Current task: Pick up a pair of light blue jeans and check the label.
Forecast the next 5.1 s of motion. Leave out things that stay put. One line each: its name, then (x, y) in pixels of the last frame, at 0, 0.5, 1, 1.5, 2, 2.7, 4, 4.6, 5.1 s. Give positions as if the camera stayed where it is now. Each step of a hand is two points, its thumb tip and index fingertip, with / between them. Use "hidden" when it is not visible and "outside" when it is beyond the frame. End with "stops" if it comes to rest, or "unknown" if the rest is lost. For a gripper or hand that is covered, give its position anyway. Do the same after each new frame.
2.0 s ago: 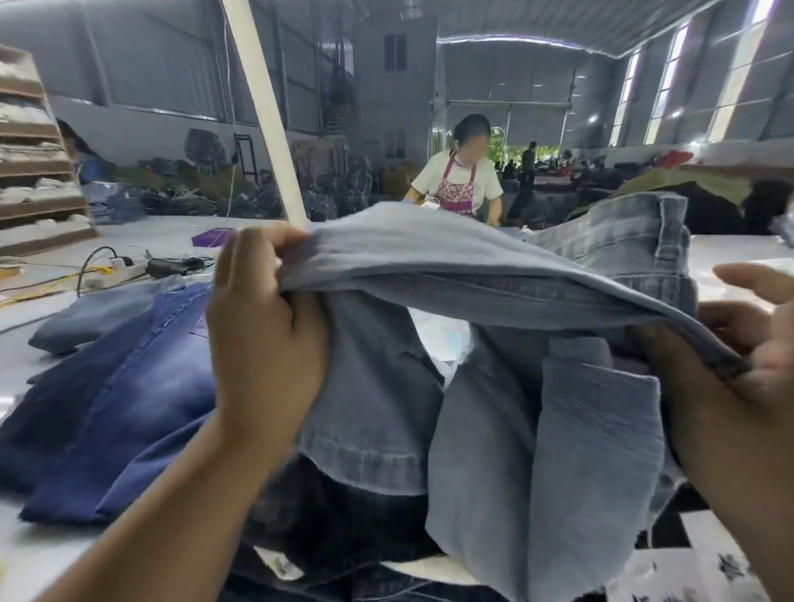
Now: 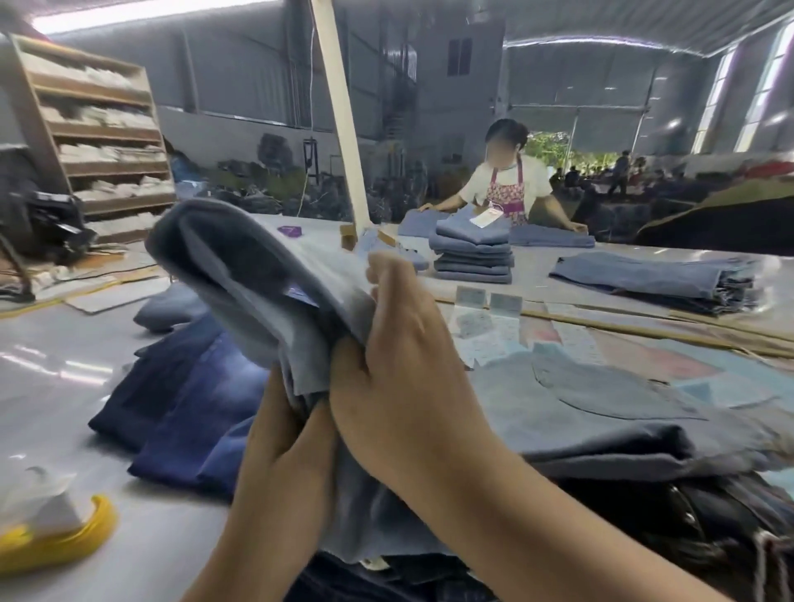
light blue jeans: hidden hidden hidden (477, 379) (469, 393) (496, 430) (514, 428) (503, 408) (534, 442)

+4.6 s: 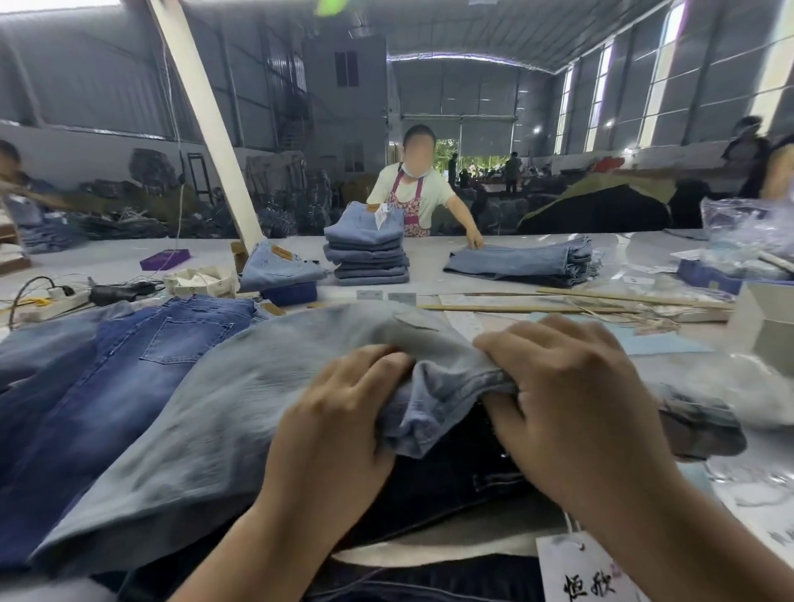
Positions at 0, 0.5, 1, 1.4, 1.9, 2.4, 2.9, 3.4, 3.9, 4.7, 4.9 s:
light blue jeans: (347, 397) (371, 423) (377, 426) (399, 418) (374, 429) (375, 430) (368, 433) stops
left hand: (396, 436)/(414, 377) (434, 523)/(448, 463) (586, 472)/(534, 387) (544, 329)/(538, 365) (486, 410)/(499, 413) (541, 395)/(553, 370) (517, 451)/(537, 416) (487, 455)/(535, 406) (508, 433)/(529, 409) (491, 434)/(522, 419) (487, 435)/(516, 418)
right hand: (496, 390)/(491, 371) (512, 536)/(492, 411) (619, 426)/(656, 394) (511, 389)/(483, 379) (606, 392)/(617, 408) (594, 432)/(608, 373) (538, 444)/(548, 366) (504, 453)/(542, 374) (516, 469)/(545, 378) (506, 415)/(523, 418) (516, 408)/(525, 414)

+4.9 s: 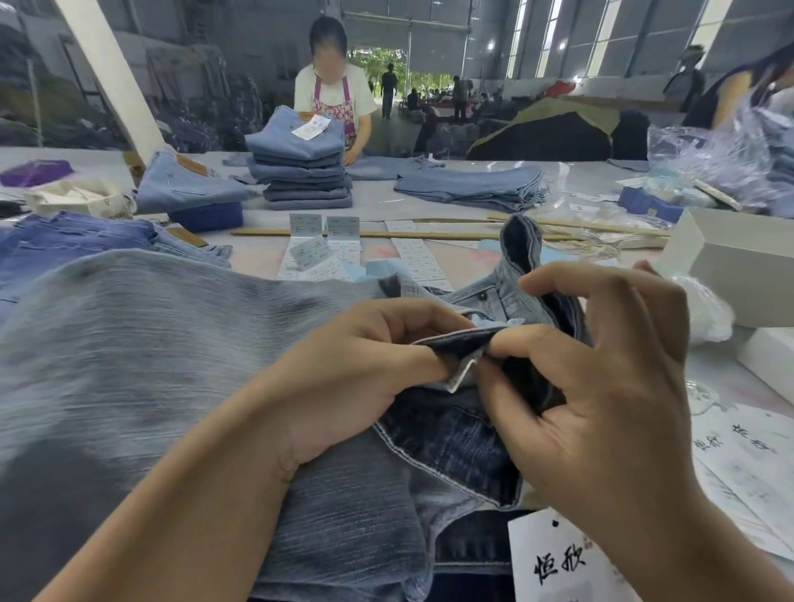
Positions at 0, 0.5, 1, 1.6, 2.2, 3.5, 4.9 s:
light blue jeans: (285, 385) (283, 384) (282, 388) (283, 392) (299, 369) (457, 395) (457, 395)
left hand: (445, 377)/(480, 353) (472, 373)/(491, 350) (471, 367)/(491, 360) (467, 399)/(494, 367) (584, 370)/(528, 376) (448, 297)/(421, 309) (301, 336)/(301, 321)
right hand: (483, 341)/(493, 347) (501, 343)/(496, 347) (500, 400)/(501, 405) (499, 408)/(515, 439) (606, 310)/(609, 275) (426, 248)/(417, 243) (339, 310)/(345, 306)

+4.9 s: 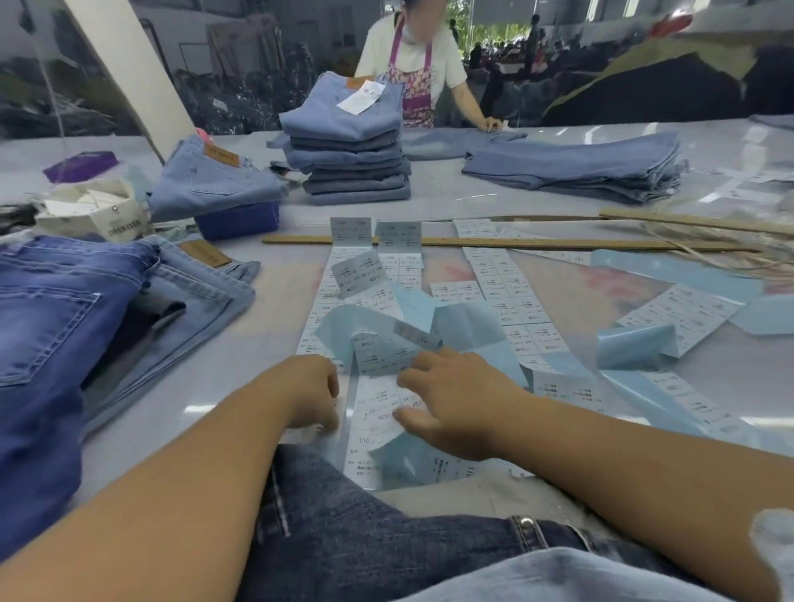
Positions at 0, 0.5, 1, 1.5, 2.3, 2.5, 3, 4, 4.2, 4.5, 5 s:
sticker strip with blue backing: (403, 345) (403, 356) (398, 351) (399, 353) (404, 350) (405, 346) (416, 358) (426, 356) (425, 355) (428, 356) (437, 356)
small white size sticker: hidden hidden hidden (420, 414) (428, 388) (428, 379) (427, 408) (424, 410) (423, 411) (426, 413) (416, 391)
left hand: (335, 430)/(337, 403) (324, 430)/(341, 424) (363, 440)/(364, 417) (373, 425)/(382, 376) (446, 426)/(419, 377) (446, 404)/(425, 361) (426, 392)/(424, 388) (416, 386)/(425, 383) (418, 387)/(422, 378) (414, 401)/(421, 381) (397, 381)/(407, 364)
right hand: (392, 408)/(402, 385) (410, 450)/(411, 406) (408, 434)/(415, 386) (414, 430)/(432, 380) (439, 410)/(441, 348) (432, 412)/(434, 359) (427, 376)/(423, 394) (430, 374)/(424, 397) (425, 383)/(423, 400) (440, 395)/(438, 401) (446, 385)/(456, 394)

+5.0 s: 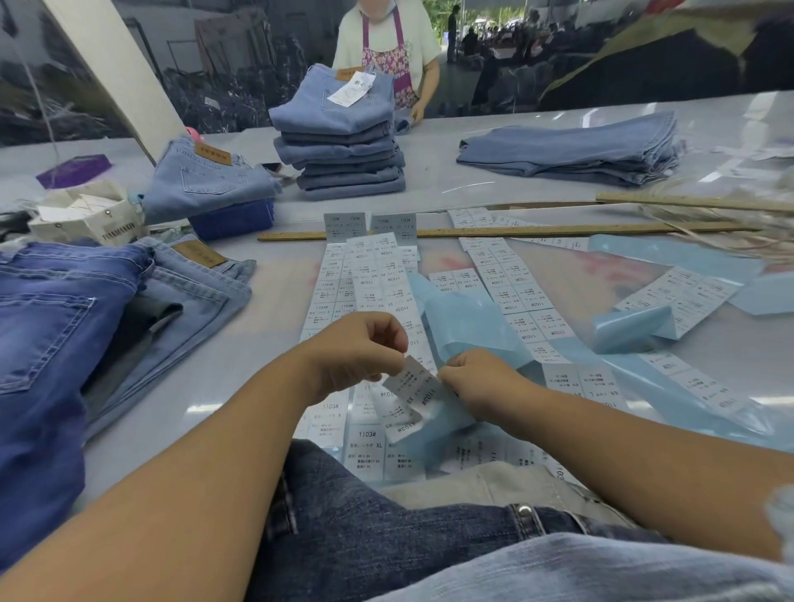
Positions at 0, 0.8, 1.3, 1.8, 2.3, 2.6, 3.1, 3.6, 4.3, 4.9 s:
sticker strip with blue backing: (434, 348) (439, 348) (437, 344) (491, 307) stops
small white size sticker: (413, 384) (407, 381) (415, 366) (514, 276) hidden hidden hidden outside outside outside
left hand: (394, 374)/(403, 357) (386, 381)/(382, 355) (384, 369)/(380, 342) (461, 278)/(476, 254) unknown
right hand: (445, 377)/(454, 384) (449, 372)/(467, 373) (450, 354)/(449, 372) (546, 277)/(532, 304) outside unknown

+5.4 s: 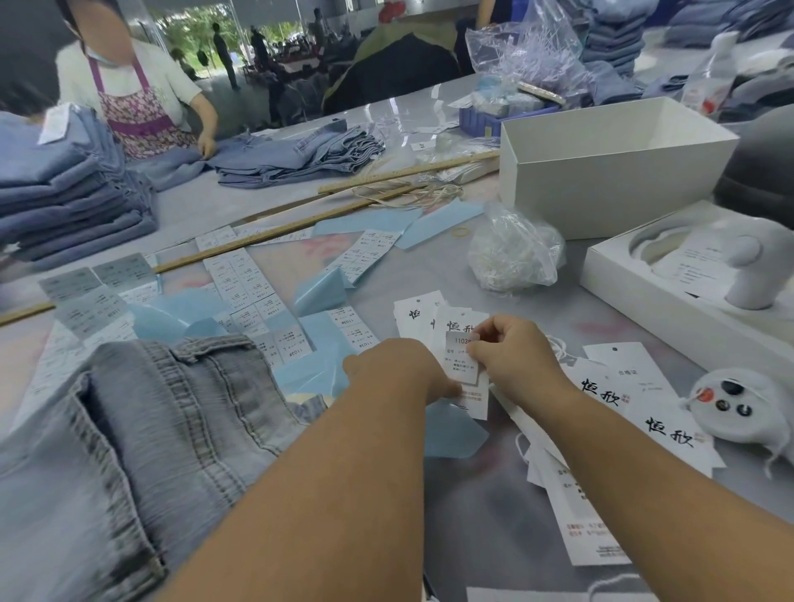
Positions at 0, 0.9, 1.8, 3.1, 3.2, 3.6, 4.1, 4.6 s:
small white size sticker: (462, 357) (462, 363) (481, 316) (460, 381) (460, 376) (417, 276) (95, 508) (168, 578)
white hang tag with black characters: (463, 364) (463, 361) (482, 302) (459, 378) (458, 373) (409, 279) outside outside
thin white tag string: hidden hidden hidden (512, 359) (515, 353) (543, 256) (128, 396) (173, 404)
left hand: (463, 384)/(422, 371) (464, 385)/(430, 369) (473, 262)/(470, 289) (431, 360)/(443, 348) (430, 354)/(447, 343) (386, 230)/(397, 231) (73, 448)/(80, 417) (169, 534)/(206, 356)
right hand: (473, 343)/(472, 343) (459, 352)/(491, 326) (494, 272)/(493, 291) (510, 394)/(508, 399) (520, 385)/(510, 386) (550, 233)/(537, 252) (116, 366)/outside (183, 416)/(122, 395)

